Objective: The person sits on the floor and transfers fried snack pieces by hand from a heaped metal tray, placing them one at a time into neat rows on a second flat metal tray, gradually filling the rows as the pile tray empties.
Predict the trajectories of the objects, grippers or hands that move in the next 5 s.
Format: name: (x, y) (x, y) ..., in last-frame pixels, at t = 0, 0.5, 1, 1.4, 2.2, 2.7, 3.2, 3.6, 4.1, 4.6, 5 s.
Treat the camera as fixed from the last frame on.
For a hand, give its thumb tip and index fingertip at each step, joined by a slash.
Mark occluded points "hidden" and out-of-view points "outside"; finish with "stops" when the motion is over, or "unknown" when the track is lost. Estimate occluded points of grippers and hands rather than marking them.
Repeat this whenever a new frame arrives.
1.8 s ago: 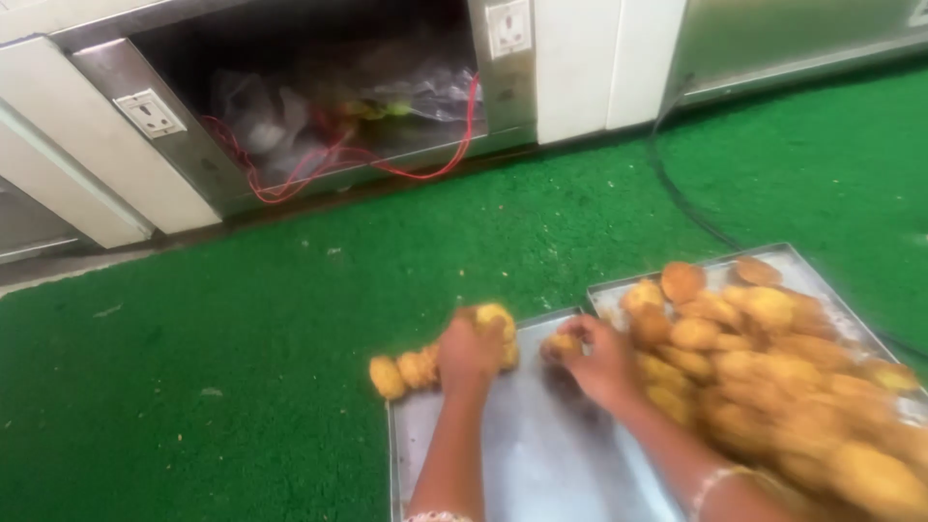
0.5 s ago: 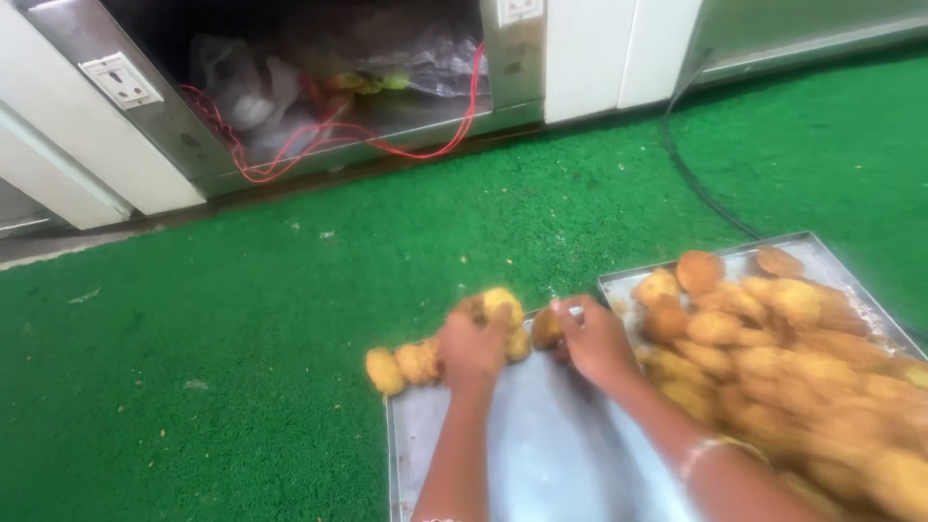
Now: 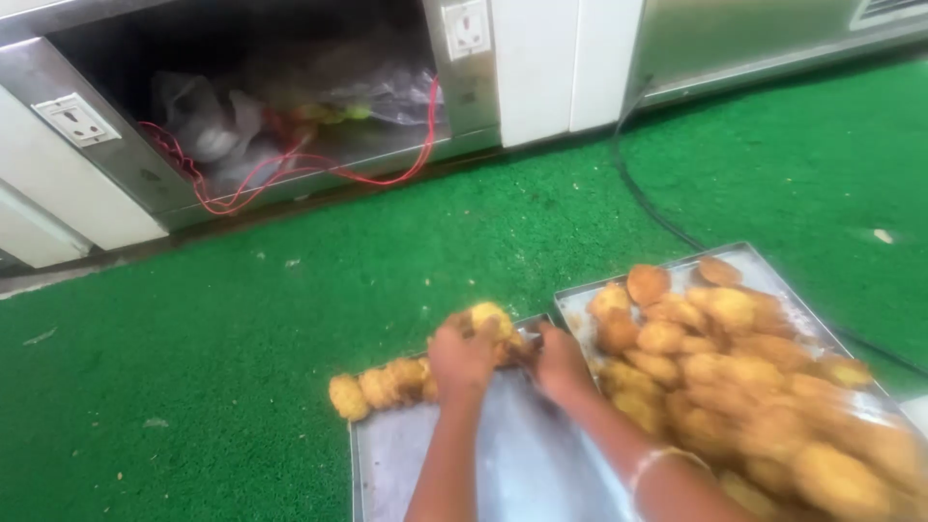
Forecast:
bright yellow fried snack piece: (489, 320) (475, 322) (499, 320) (521, 312) (517, 344) (517, 345) (525, 352) (531, 357) stops
golden-brown fried snack piece: (519, 347) (504, 346) hidden hidden (497, 354) stops
golden-orange fried snack piece: hidden hidden hidden hidden hidden hidden hidden hidden (863, 359) (884, 370) (887, 361)
left hand: (492, 319)/(465, 314) (481, 319)/(455, 320) (508, 325)/(484, 320) (506, 359)/(505, 334) (498, 365)/(491, 330) (496, 368)/(492, 333) (548, 366)/(548, 316) (714, 379)/(693, 327) (861, 418)/(819, 372) (881, 436)/(852, 380) (918, 427)/(876, 385)
right hand: (506, 348)/(526, 332) (514, 331)/(510, 325) (494, 352)/(496, 306) (513, 329)/(523, 319) (511, 370)/(513, 323) (516, 374)/(517, 330) (586, 342)/(573, 313) (755, 335)/(740, 324) (846, 391)/(850, 337) (868, 398)/(842, 362) (863, 382)/(852, 352)

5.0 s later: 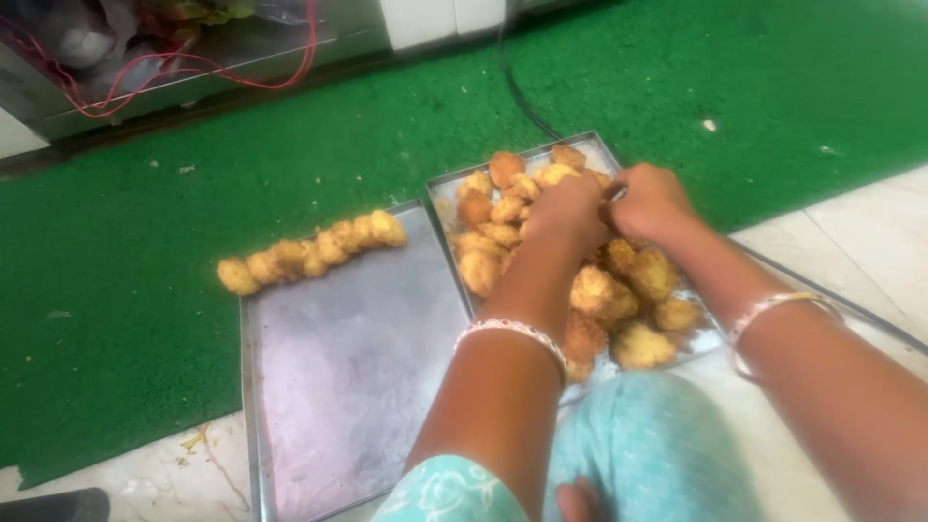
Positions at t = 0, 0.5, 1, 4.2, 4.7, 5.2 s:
golden-orange fried snack piece: (612, 196) (565, 156) (456, 181) (405, 220) stops
left hand: (611, 234)/(598, 211) (581, 198)/(568, 153) (478, 205)/(449, 168) (393, 234)/(382, 198) (397, 237)/(381, 195) (439, 235)/(422, 182)
right hand: (603, 216)/(605, 199) (548, 165)/(577, 160) (459, 176)/(463, 166) unknown

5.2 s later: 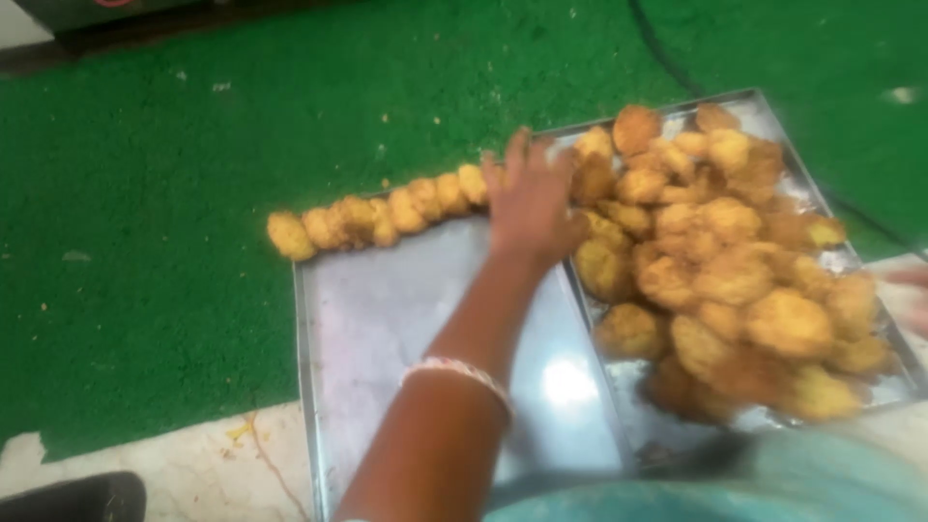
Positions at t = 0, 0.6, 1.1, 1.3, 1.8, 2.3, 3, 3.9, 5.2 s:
round yellow fried snack piece: (728, 149) (728, 149) (738, 152) (740, 152) (695, 125) (528, 117) (411, 156) (488, 179) (501, 229)
orange-brown fried snack piece: hidden hidden (769, 123) (771, 126) (757, 122) (626, 111) (529, 142) (530, 161) (526, 182)
left hand: (583, 230)/(570, 155) (682, 212)/(658, 161) (714, 190)/(704, 153) (711, 184)/(711, 152) (697, 143)/(689, 124) (548, 124)/(487, 105) (432, 151)/(385, 153) (493, 180)/(487, 154) (530, 230)/(515, 204)

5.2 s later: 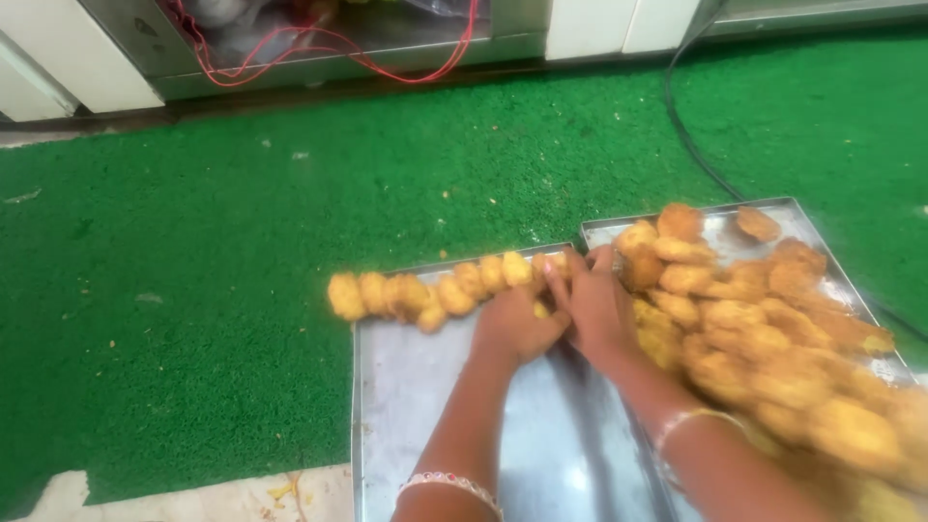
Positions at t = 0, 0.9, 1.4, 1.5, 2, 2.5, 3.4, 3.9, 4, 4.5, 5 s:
round yellow fried snack piece: (538, 307) (407, 321) (396, 320) (396, 323) (382, 318) (388, 318) (378, 326) stops
orange-brown fried snack piece: (566, 267) (556, 274) (556, 274) (556, 274) (556, 274) (556, 274) (576, 256) (592, 259) (591, 260) (582, 259) (592, 263)
left hand: (568, 314)/(552, 285) (403, 326)/(390, 304) (373, 347)/(357, 315) (366, 345)/(354, 315) (342, 365)/(316, 307) (343, 348)/(325, 305) (396, 332)/(358, 279) (571, 272)/(571, 254) (570, 276)/(570, 255) (569, 285)/(564, 250) (592, 282)/(593, 258)
right hand: (551, 268)/(568, 253) (414, 352)/(428, 310) (383, 376)/(367, 339) (378, 371)/(368, 336) (368, 366)/(352, 327) (356, 361)/(353, 326) (561, 273)/(581, 253) (583, 267)/(578, 246) (579, 271)/(575, 246) (580, 264)/(573, 241) (589, 261)/(607, 235)

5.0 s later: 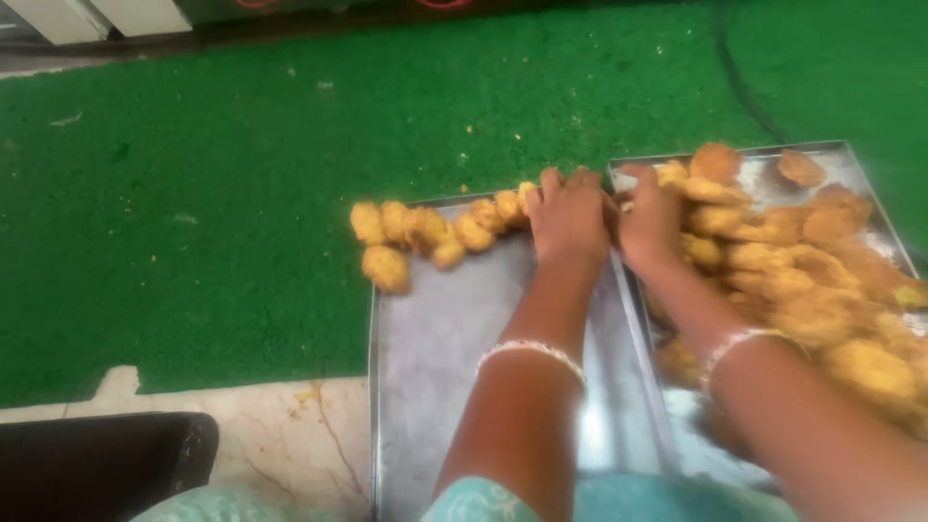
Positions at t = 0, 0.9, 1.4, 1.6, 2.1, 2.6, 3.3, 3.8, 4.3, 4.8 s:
orange-brown fried snack piece: (609, 206) (575, 184) stops
golden oval fried snack piece: hidden hidden (784, 277) (776, 276) (627, 239) (456, 276) (402, 265) (402, 236) stops
left hand: (603, 218)/(607, 195) (814, 305)/(791, 280) (827, 313)/(798, 303) (830, 324)/(809, 299) (623, 241)/(606, 231) (414, 267)/(412, 267) (367, 294)/(358, 284) (359, 266)/(360, 262) (381, 262)/(342, 254) (545, 256)/(529, 226)
right hand: (604, 199)/(625, 173) (823, 288)/(866, 280) (856, 305)/(863, 281) (826, 294)/(826, 296) (649, 275)/(640, 233) (438, 300)/(443, 260) (376, 281)/(396, 252) (408, 270)/(424, 242) (441, 271)/(448, 254) (568, 264)/(560, 239)

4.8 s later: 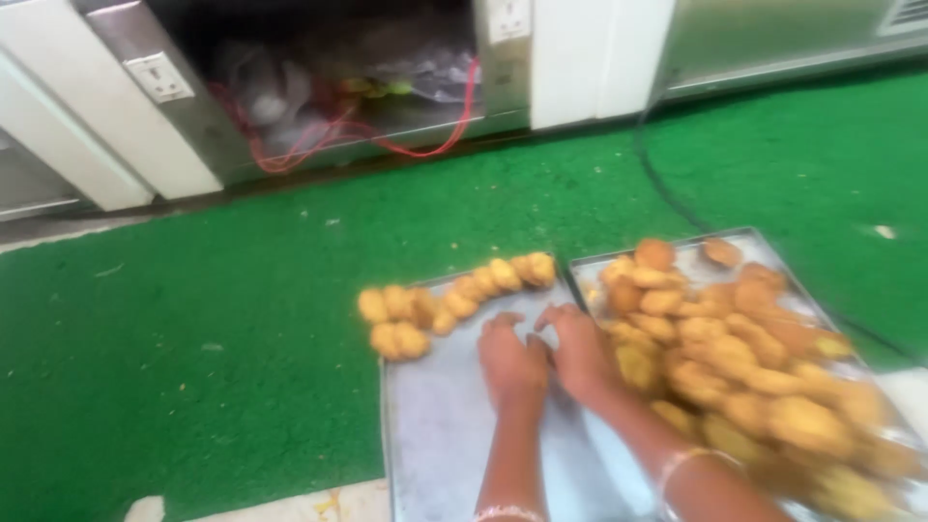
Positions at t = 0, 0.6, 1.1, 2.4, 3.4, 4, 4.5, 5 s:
small golden fried snack piece: hidden (728, 314) (723, 321) (563, 323) (437, 336) (417, 335) (417, 333) (413, 325)
left hand: (532, 341)/(516, 319) (710, 344)/(699, 315) (702, 339)/(690, 313) (534, 312)/(539, 319) (425, 360)/(427, 322) (410, 354)/(404, 320) (418, 347)/(405, 318) (406, 340)/(398, 311)
right hand: (550, 346)/(541, 326) (724, 326)/(737, 290) (714, 323)/(734, 319) (554, 331)/(564, 314) (430, 345)/(434, 323) (422, 339)/(426, 319) (419, 340)/(421, 322) (419, 334)/(418, 311)

